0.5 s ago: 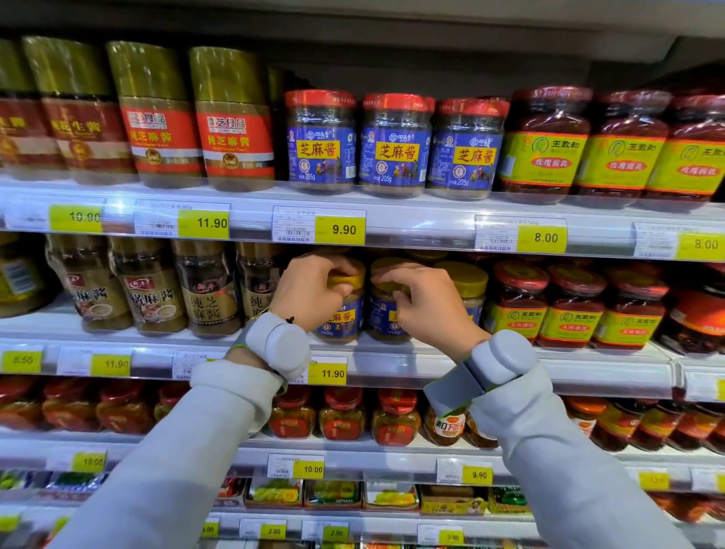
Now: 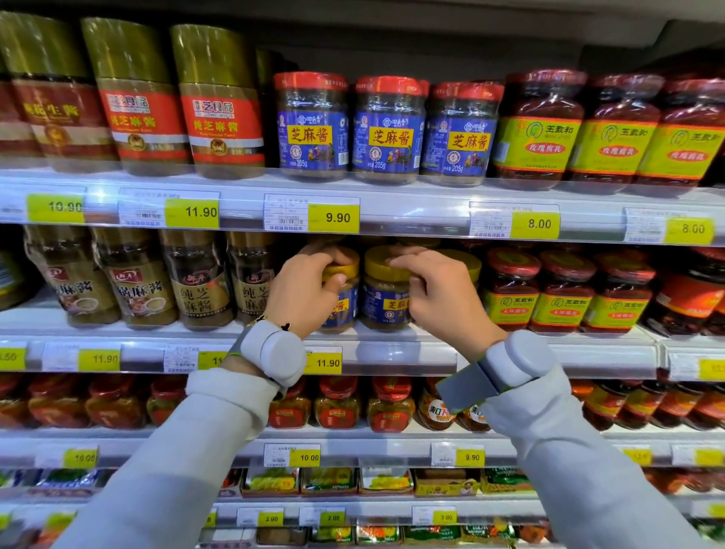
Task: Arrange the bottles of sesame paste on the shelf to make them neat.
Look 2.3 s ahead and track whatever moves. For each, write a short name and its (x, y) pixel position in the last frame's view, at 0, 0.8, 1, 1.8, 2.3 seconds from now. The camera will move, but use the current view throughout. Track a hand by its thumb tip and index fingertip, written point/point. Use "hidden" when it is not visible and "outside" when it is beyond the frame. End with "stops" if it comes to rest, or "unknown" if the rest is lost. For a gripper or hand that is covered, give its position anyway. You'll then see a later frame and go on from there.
sesame paste jar with yellow lid and blue label: (387, 289) (390, 287) (390, 287) (396, 290) (413, 293)
left hand: (341, 275)/(347, 265) (360, 273)/(369, 262) (388, 277)/(386, 254) (412, 269)/(413, 247) (399, 234)/(405, 260)
right hand: (419, 282)/(391, 262) (460, 305)/(457, 303) (490, 307)/(487, 302) (471, 309)/(461, 295) (503, 296)/(496, 294)

